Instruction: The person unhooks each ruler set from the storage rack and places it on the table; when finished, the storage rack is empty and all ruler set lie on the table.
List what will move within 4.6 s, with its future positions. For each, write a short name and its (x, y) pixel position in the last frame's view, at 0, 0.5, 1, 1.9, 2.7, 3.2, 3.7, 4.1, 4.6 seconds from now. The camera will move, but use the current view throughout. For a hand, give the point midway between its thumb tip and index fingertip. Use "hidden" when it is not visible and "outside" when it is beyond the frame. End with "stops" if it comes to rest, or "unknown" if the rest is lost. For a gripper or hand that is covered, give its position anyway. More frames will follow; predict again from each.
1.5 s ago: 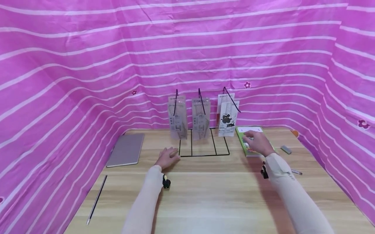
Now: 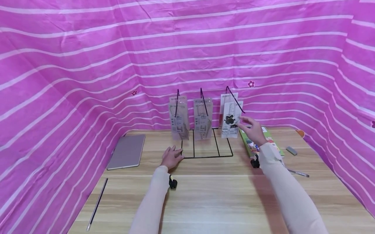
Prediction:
white ruler set with black cats: (231, 120) (231, 120) (231, 121) (235, 131) (244, 141) (248, 153) (250, 176) (249, 185) (249, 187)
right hand: (237, 121) (237, 117) (235, 119) (240, 124) (248, 130) (251, 139) (249, 161) (248, 171) (247, 174)

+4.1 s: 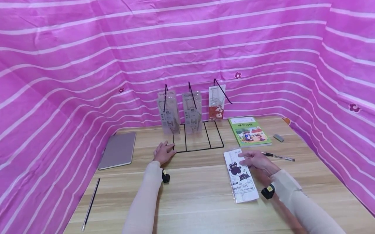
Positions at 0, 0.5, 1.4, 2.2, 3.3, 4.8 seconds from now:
red and white ruler set: (216, 103) (216, 103) (216, 103) (216, 102) (215, 107) (226, 123)
right hand: (239, 161) (237, 164) (232, 123) (220, 99) (220, 97) (229, 110)

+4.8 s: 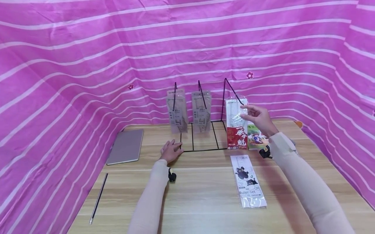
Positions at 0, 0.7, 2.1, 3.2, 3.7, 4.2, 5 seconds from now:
red and white ruler set: (237, 124) (245, 133) (225, 177) (225, 181) stops
right hand: (240, 111) (248, 120) (224, 160) (222, 152) (218, 121) (209, 110) (205, 108)

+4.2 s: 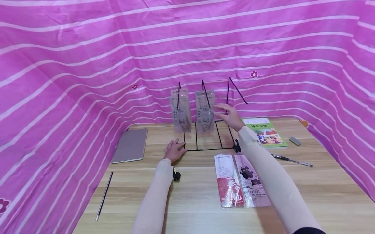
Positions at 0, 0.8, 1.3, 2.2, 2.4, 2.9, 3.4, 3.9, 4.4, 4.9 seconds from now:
clear ruler set with gray label: (205, 112) (205, 114) (205, 122) (210, 134) (211, 136) (213, 140) (209, 155) (208, 172) (207, 180) (207, 181)
right hand: (213, 110) (209, 108) (208, 110) (212, 123) (213, 124) (216, 129) (211, 139) (207, 156) (205, 164) (205, 167)

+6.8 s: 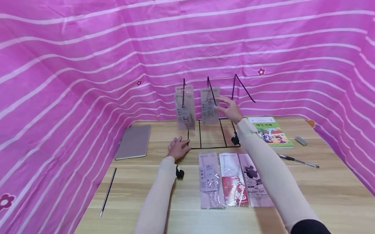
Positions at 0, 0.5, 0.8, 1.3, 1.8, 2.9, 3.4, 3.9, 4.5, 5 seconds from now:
clear ruler set with gray label: (210, 106) (210, 108) (210, 112) (211, 116) (212, 122) (216, 136) (213, 148) (202, 177) (192, 184) (190, 185)
right hand: (214, 103) (213, 102) (214, 102) (214, 105) (216, 111) (221, 124) (216, 133) (201, 159) (192, 168) (190, 169)

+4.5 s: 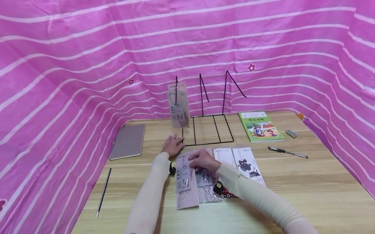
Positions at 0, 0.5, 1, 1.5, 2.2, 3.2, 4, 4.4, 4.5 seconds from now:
clear ruler set with gray label: (179, 108) (179, 108) (179, 108) (179, 108) (179, 108) (179, 108) (178, 108) (179, 115) (180, 115)
right hand: (186, 164) (185, 166) (195, 152) (225, 133) (229, 137) stops

